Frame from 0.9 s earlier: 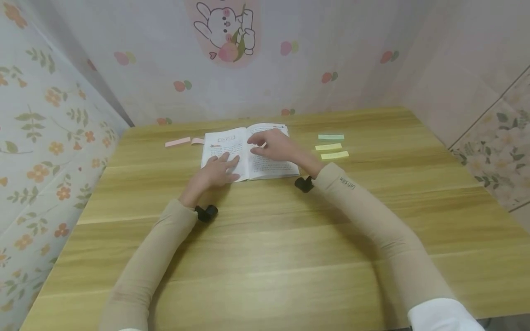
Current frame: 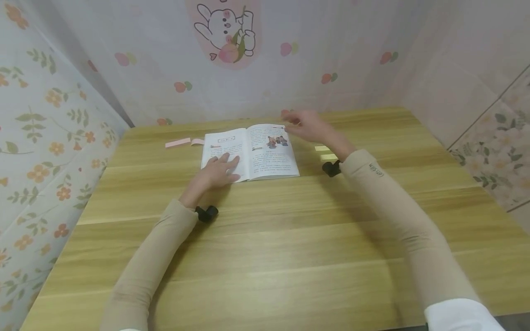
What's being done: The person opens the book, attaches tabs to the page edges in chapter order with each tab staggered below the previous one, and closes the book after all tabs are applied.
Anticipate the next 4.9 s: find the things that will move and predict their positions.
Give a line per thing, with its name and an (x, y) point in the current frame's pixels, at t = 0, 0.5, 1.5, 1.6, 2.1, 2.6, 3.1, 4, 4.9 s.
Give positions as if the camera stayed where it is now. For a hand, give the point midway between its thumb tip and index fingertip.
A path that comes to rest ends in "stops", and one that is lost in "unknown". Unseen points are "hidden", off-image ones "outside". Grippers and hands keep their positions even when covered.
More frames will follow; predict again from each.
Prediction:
green sticky tab pad: (331, 138) (331, 138) (331, 138) (331, 138) (331, 138) (329, 137) (330, 136) (328, 123) (308, 123)
left hand: (241, 166) (241, 166) (240, 166) (240, 166) (240, 166) (240, 166) (240, 166) (234, 151) (254, 137)
right hand: (287, 124) (310, 120) (336, 127) (337, 129) (340, 138) (340, 139) (341, 138) (340, 125) (321, 125)

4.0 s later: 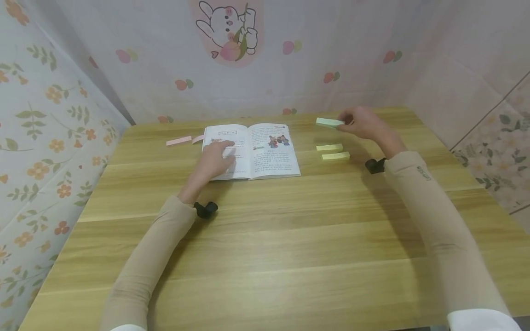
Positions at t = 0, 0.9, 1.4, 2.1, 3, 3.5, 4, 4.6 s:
green sticky tab pad: (330, 122) (310, 122) (292, 130) (279, 137) (278, 137) (277, 138) stops
left hand: (236, 150) (256, 136) (269, 134) (278, 141) (277, 141) (276, 142) stops
right hand: (342, 124) (323, 124) (306, 133) (292, 139) (294, 136) (292, 133) stops

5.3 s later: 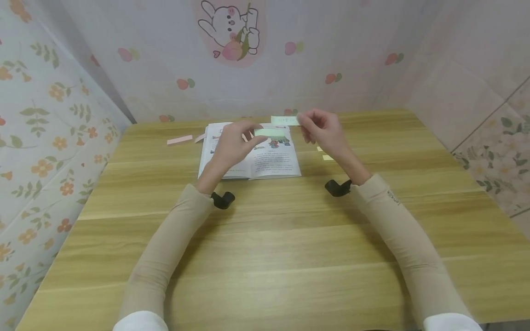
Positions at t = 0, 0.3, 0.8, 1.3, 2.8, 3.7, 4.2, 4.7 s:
green sticky tab pad: (270, 132) (263, 127) (244, 123) (221, 122) (181, 137) (177, 149) stops
left hand: (267, 133) (260, 127) (241, 122) (218, 121) (178, 136) (176, 150) (173, 153) (172, 154)

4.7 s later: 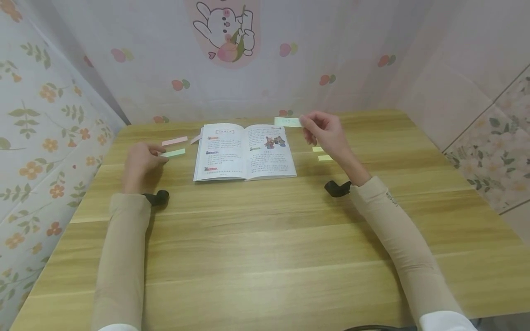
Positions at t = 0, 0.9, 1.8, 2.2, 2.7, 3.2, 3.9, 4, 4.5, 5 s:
single green sticky tab: (287, 121) (290, 115) (291, 110) (291, 111) (290, 121) (292, 129) (292, 136) stops
left hand: (167, 156) (177, 129) (216, 119) (232, 120) (252, 123) (267, 129) (275, 137) (275, 138) (280, 141) (283, 144)
right hand: (304, 124) (307, 116) (307, 111) (307, 114) (304, 120) (304, 127) (304, 133) stops

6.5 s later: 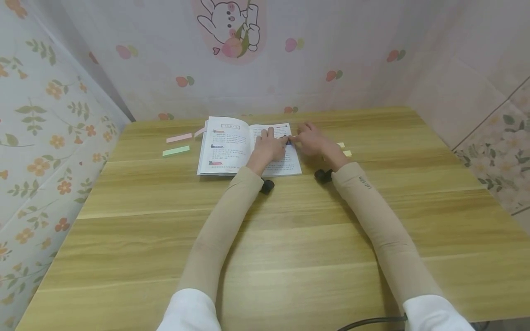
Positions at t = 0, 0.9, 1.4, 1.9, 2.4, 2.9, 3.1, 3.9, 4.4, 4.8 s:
left hand: (289, 141) (289, 142) (289, 142) (288, 142) (285, 141) (278, 129) (275, 126) (264, 136) (262, 149) (262, 156)
right hand: (296, 139) (296, 140) (296, 140) (297, 141) (300, 137) (295, 127) (295, 125) (293, 143) (294, 161) (297, 168)

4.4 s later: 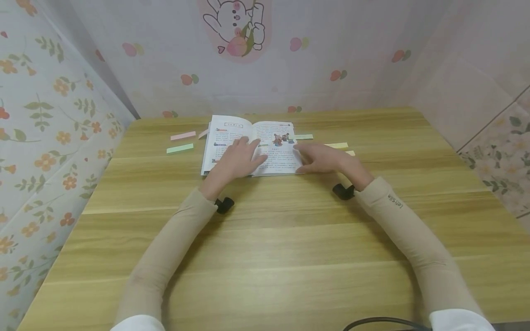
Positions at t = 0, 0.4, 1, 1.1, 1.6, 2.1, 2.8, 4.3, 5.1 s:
single green sticky tab: (302, 136) (302, 136) (302, 136) (302, 136) (302, 136) (302, 136) (299, 136) (301, 121) (299, 115)
left hand: (266, 148) (266, 155) (267, 162) (267, 162) (268, 162) (266, 162) (266, 162) (267, 162) (270, 161)
right hand: (298, 160) (300, 167) (297, 165) (296, 164) (296, 164) (295, 164) (296, 162) (296, 142) (293, 148)

